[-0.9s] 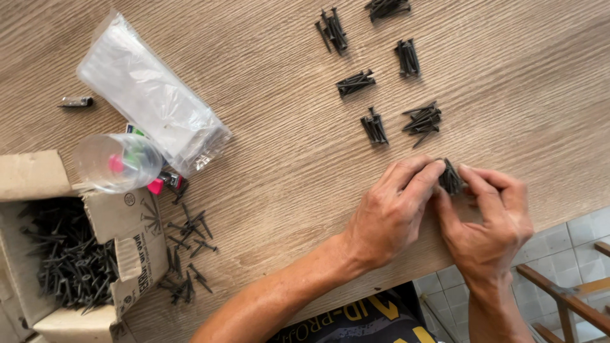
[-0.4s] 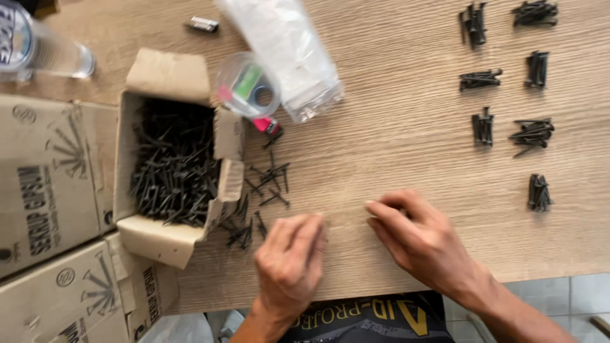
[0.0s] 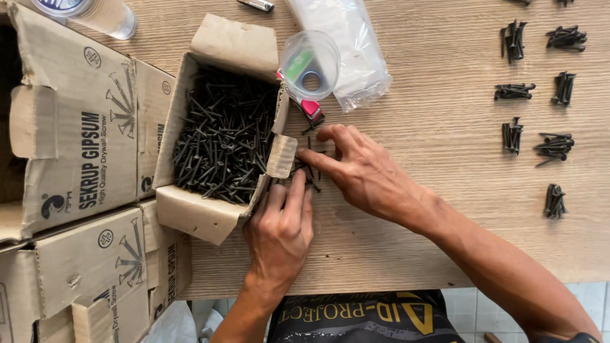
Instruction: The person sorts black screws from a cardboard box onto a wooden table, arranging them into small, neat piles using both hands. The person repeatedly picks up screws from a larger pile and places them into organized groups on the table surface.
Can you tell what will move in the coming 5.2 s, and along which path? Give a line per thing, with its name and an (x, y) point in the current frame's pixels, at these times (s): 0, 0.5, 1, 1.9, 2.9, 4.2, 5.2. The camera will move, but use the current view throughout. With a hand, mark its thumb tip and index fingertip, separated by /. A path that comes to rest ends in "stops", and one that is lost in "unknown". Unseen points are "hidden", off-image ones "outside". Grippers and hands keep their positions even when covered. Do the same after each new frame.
bunch of black screws: hidden (378, 193) (385, 199) (382, 189) (381, 216) hidden hidden
left hand: (309, 191)/(301, 172) (332, 200)/(340, 183) (358, 196)/(358, 187) (347, 215)/(348, 198) (368, 216)/(368, 211) (334, 208)/(332, 215) (305, 214)/(312, 208)
right hand: (331, 161)/(301, 151) (384, 194)/(381, 189) (401, 203)/(395, 196) (390, 190)/(391, 188) (400, 218)/(386, 209) (301, 170)/(309, 164) (313, 172)/(315, 176)

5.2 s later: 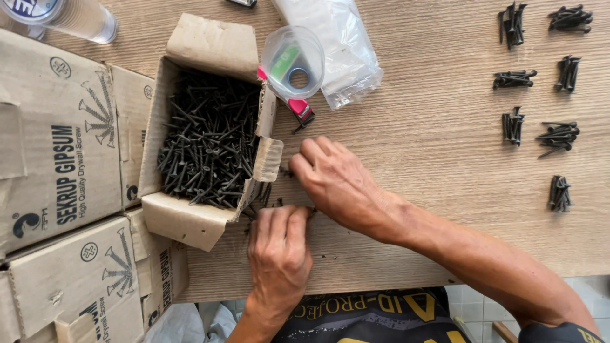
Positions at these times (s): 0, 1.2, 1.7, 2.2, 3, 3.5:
bunch of black screws: (289, 172) hidden (289, 164) (355, 158) (373, 176) (385, 212)
left hand: (297, 215)/(304, 209) (303, 202)/(300, 193) (292, 214)/(301, 205) (334, 195)/(347, 184) (357, 180)/(368, 161) (381, 239)/(377, 205)
right hand: (305, 170)/(308, 175) (341, 193)/(336, 193) (284, 167)/(298, 164) (355, 162)/(353, 152) (378, 179)/(368, 168) (389, 227)/(383, 199)

